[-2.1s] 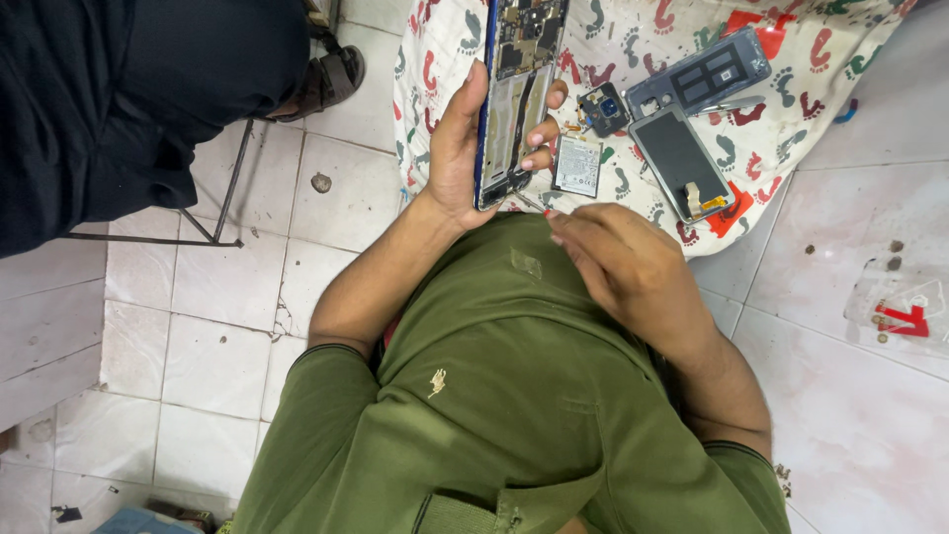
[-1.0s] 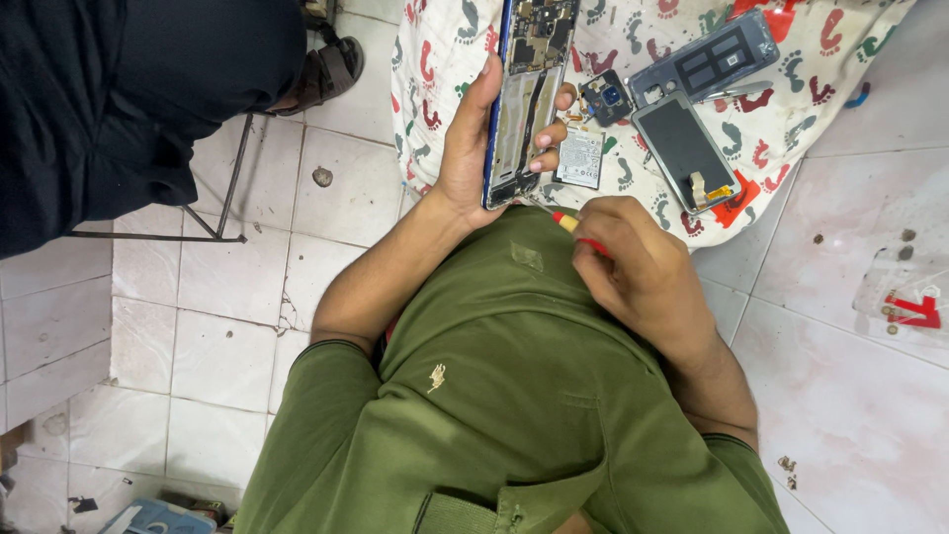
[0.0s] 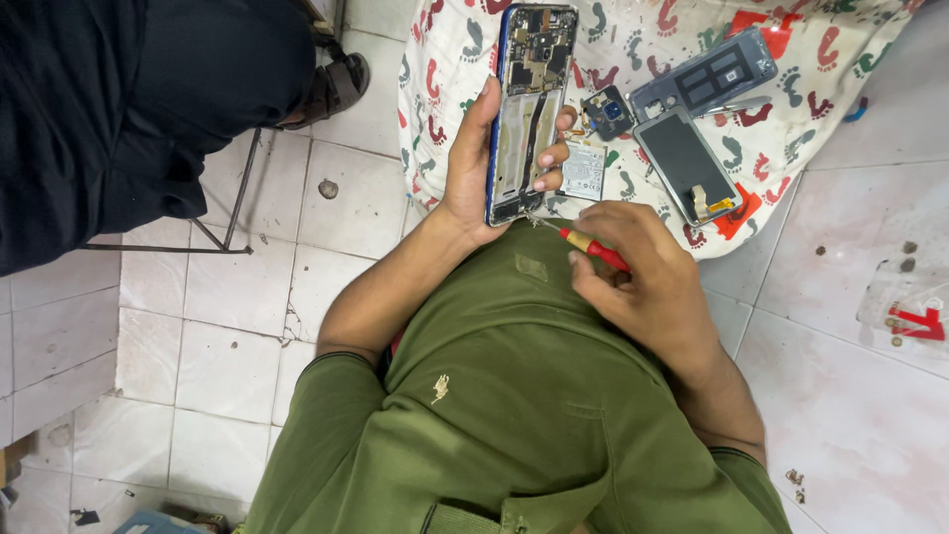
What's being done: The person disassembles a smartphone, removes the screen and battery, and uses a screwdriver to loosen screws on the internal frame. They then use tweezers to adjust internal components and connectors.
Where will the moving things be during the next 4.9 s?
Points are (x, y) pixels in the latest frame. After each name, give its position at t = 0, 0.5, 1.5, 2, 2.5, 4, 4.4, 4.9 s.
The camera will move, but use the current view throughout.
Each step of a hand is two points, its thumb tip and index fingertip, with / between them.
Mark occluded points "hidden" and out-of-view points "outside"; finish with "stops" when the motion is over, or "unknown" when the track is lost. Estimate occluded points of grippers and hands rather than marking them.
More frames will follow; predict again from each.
opened smartphone frame: (529, 113) (527, 116) (527, 115) (527, 119) (532, 118) (531, 130) (517, 128) (531, 127)
red and yellow screwdriver: (583, 242) (591, 229) (587, 223) (589, 229) (585, 237) (566, 257) (546, 250) (563, 253)
left hand: (482, 80)/(560, 94) (472, 71)/(560, 83) (467, 70)/(562, 82) (470, 74)/(561, 85) (477, 80)/(562, 91) (467, 147)/(564, 122) (457, 115)/(551, 104) (480, 117)/(562, 111)
right hand: (573, 260)/(586, 220) (585, 241)/(595, 224) (584, 223)/(577, 214) (588, 232)/(584, 217) (581, 240)/(582, 222) (559, 264)/(572, 257) (546, 275)/(551, 259) (546, 269)/(553, 238)

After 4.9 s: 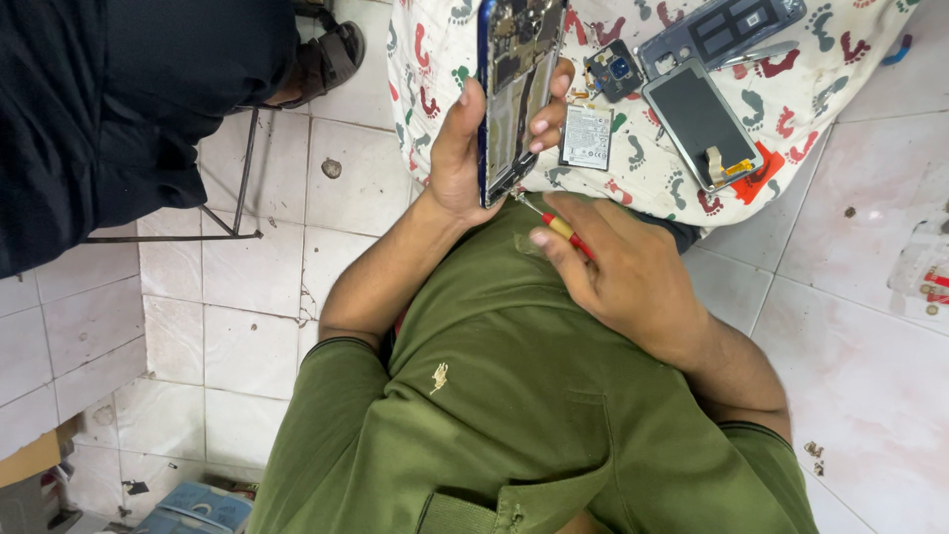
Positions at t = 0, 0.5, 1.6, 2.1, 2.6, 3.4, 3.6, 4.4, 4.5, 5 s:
red and yellow screwdriver: (560, 228) (550, 220) (544, 207) (542, 209) (548, 206) (551, 205) (544, 202) stops
left hand: (459, 82)/(555, 67) (483, 71)/(569, 81) (480, 56)/(560, 61) (478, 56)/(556, 61) (471, 53)/(550, 56) (481, 64)/(557, 58) (474, 61)/(550, 59) (471, 60)/(547, 61) (478, 63)/(549, 57) (479, 61)/(551, 52)
right hand: (543, 246)/(549, 212) (550, 241)/(551, 216) (542, 230)/(548, 206) (546, 235)/(540, 220) (541, 221)/(545, 203) (550, 212)/(547, 204) (545, 219)/(545, 199) (540, 221)/(551, 218) (537, 224)/(549, 213) (542, 229)/(539, 200)

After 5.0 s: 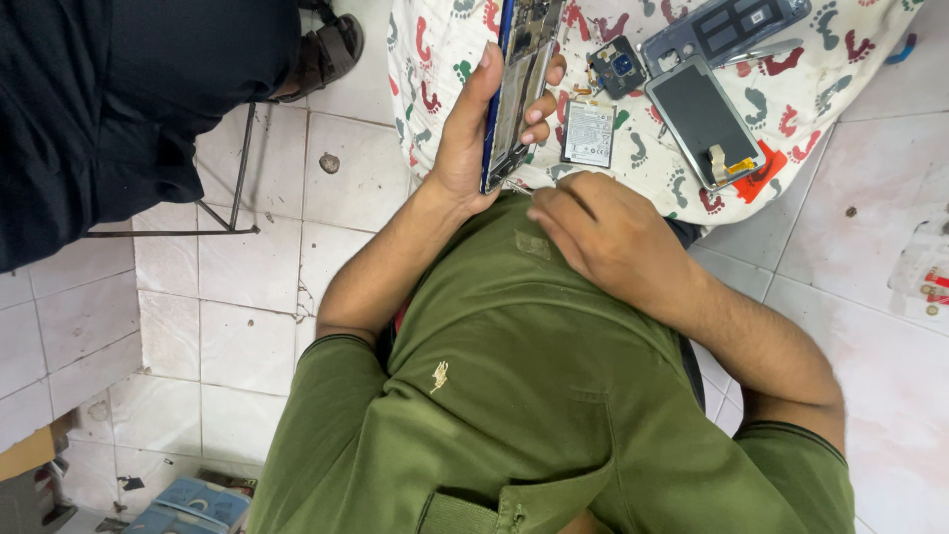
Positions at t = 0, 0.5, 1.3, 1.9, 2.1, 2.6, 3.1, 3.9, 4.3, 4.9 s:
red and yellow screwdriver: (538, 199) (546, 208) (564, 217) (541, 209) (543, 207) (538, 202) (537, 202) (541, 209) (536, 204) (561, 211)
left hand: (481, 53)/(555, 43) (500, 58)/(563, 66) (481, 53)/(555, 47) (481, 63)/(551, 50) (484, 61)/(552, 56) (476, 60)/(545, 59) (477, 57)/(544, 56) (465, 50)/(539, 51) (458, 49)/(538, 47) (452, 42)/(537, 52)
right hand: (545, 224)/(541, 194) (546, 227)/(555, 212) (546, 225)/(550, 208) (540, 225)/(551, 219) (540, 224)/(552, 223) (539, 219)/(543, 203) (539, 218)/(545, 217) (536, 237)/(538, 199) (550, 239)/(538, 202) (563, 224)/(560, 198)

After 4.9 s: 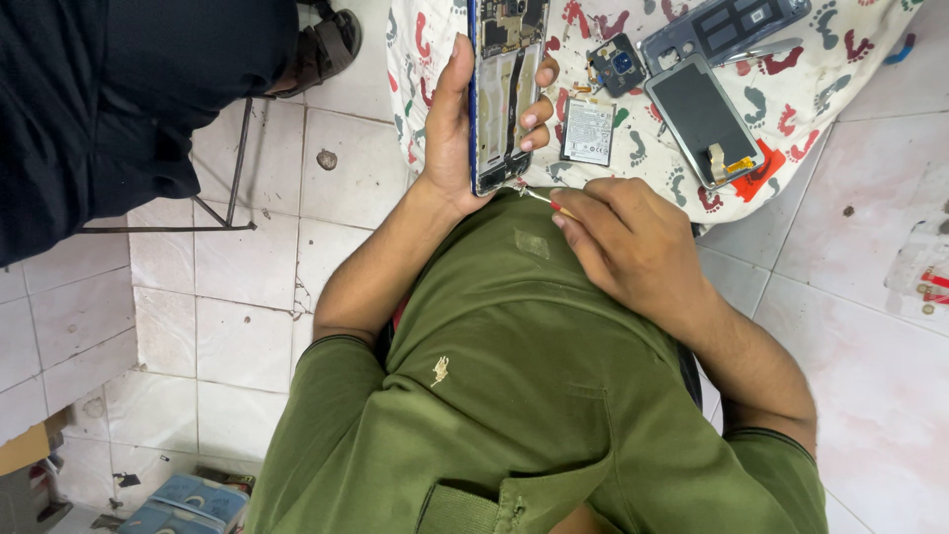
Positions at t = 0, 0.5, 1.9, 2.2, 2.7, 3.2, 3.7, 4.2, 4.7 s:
opened smartphone frame: (509, 85) (548, 114) (567, 137) (560, 140) (556, 127) (540, 120) (523, 92) (553, 97) (552, 67)
red and yellow screwdriver: (562, 209) (619, 182) (638, 179) (644, 181) (621, 197) (627, 207) (628, 185) hidden hidden
small black speaker module: (500, 175) (522, 208) (537, 223) (529, 226) (536, 206) (524, 202) (541, 177) (560, 189) (612, 144)
left hand: (452, 40)/(538, 50) (518, 73)/(546, 27) (587, 154)/(597, 136) (576, 151)/(587, 134) (562, 159)/(567, 139) (542, 108)/(545, 110) (518, 111)/(532, 54) (550, 134)/(560, 64) (530, 171)/(514, 32)
right hand: (563, 222)/(561, 196) (607, 188)/(618, 167) (633, 181)/(643, 163) (635, 183)/(649, 162) (620, 214)/(616, 199) (631, 213)/(648, 184) (629, 185)/(634, 162) (561, 205)/(564, 176) (604, 166)/(651, 90)

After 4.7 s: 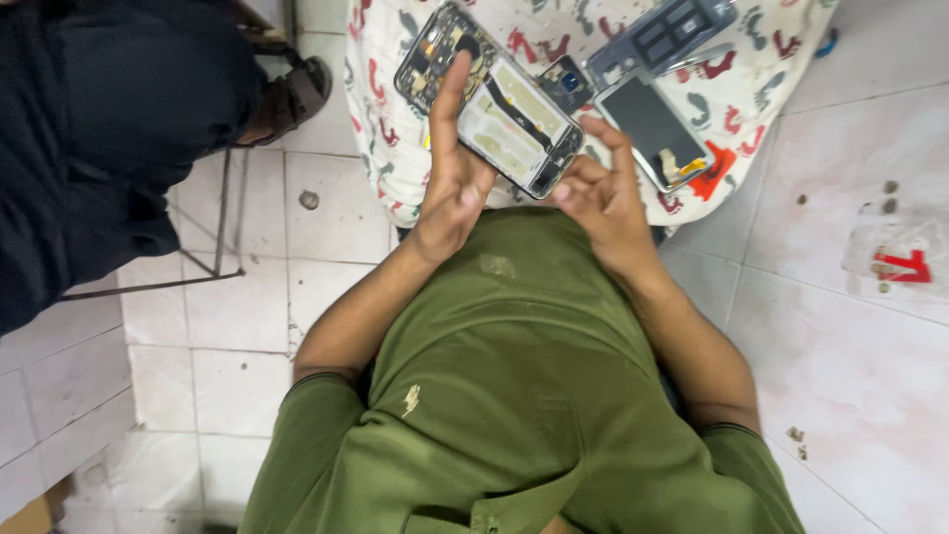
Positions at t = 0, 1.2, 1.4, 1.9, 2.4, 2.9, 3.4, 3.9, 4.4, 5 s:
opened smartphone frame: (491, 101) (454, 131) (441, 132) (537, 178) (539, 180) (538, 177) (533, 187) (536, 197) (536, 196) (543, 202)
thin metal pry tool: (700, 56) (700, 56) (700, 56) (709, 59) (718, 61) (728, 64) (751, 299) (731, 231) (671, 186) (690, 179)
small black speaker module: (556, 165) (440, 66) (417, 69) (539, 112) (543, 112) (543, 110) (536, 127) (546, 146) (552, 142) (562, 151)
grey-blue phone back cover: (661, 37) (661, 37) (661, 37) (661, 37) (676, 41) (642, 45) stops
left hand: (477, 199)/(451, 74) (447, 86)/(422, 48) (430, 83)/(400, 49) (544, 133)/(529, 92) (547, 133)/(531, 93) (544, 133)/(530, 91) (540, 145)/(519, 106) (546, 165)/(531, 121) (549, 163)/(541, 117) (559, 171)/(555, 130)
right hand: (554, 185)/(590, 111) (551, 129)/(559, 96) (522, 154)/(521, 102) (721, 53)/(719, 21) (737, 74)/(737, 36) (777, 90)/(774, 81) (818, 256)/(788, 250) (676, 238)/(668, 218) (609, 174)/(617, 155) (607, 163)/(612, 149)

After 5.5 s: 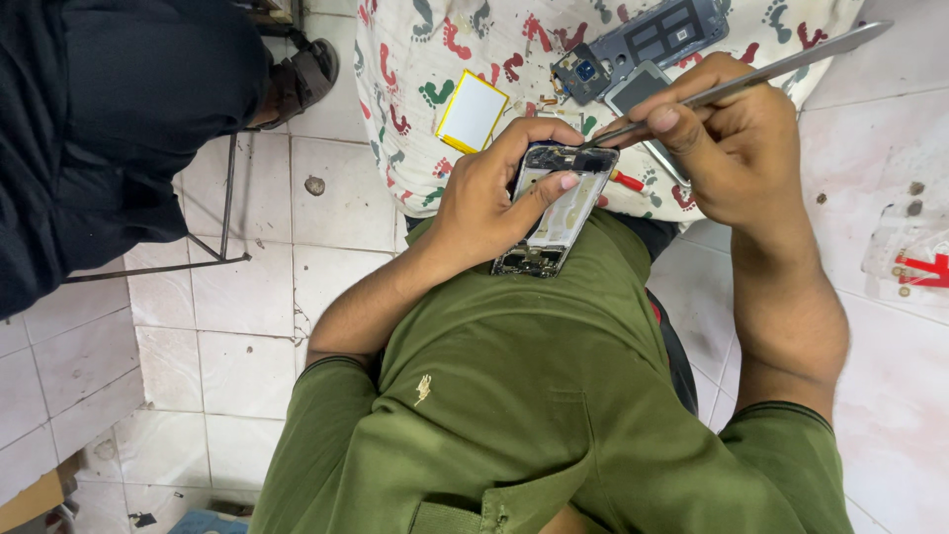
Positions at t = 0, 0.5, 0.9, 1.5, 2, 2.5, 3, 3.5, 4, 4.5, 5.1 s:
opened smartphone frame: (552, 208) (552, 209) (552, 209) (556, 210) (557, 207) (561, 211) (549, 201) (544, 197) (549, 194) (555, 193) (558, 185)
thin metal pry tool: (737, 85) (718, 70) (713, 74) (675, 77) (693, 80) (650, 85) (687, 77) (632, 131) (660, 102) (647, 118) hidden
small black speaker module: (577, 159) (579, 163) (581, 163) (583, 167) (583, 163) (587, 169) (571, 150) (569, 132) (587, 123) (584, 121) (667, 63)
left hand: (570, 178)/(567, 131) (574, 182)/(573, 136) (574, 186)/(574, 140) (578, 187)/(576, 140) (577, 183)/(576, 136) (580, 189)/(579, 140) (568, 169)/(558, 120) (569, 145)/(562, 112) (573, 149)/(571, 108) (576, 148)/(576, 106) (565, 140)/(566, 94)
right hand: (662, 114)/(655, 124) (665, 94)/(656, 108) (665, 98)/(658, 110) (657, 82)/(651, 104) (665, 94)/(655, 110) (645, 75)/(635, 94) (723, 46)/(683, 78) (604, 146)/(613, 109) (600, 121)/(609, 111) (600, 117)/(622, 106) (674, 68)/(663, 77)

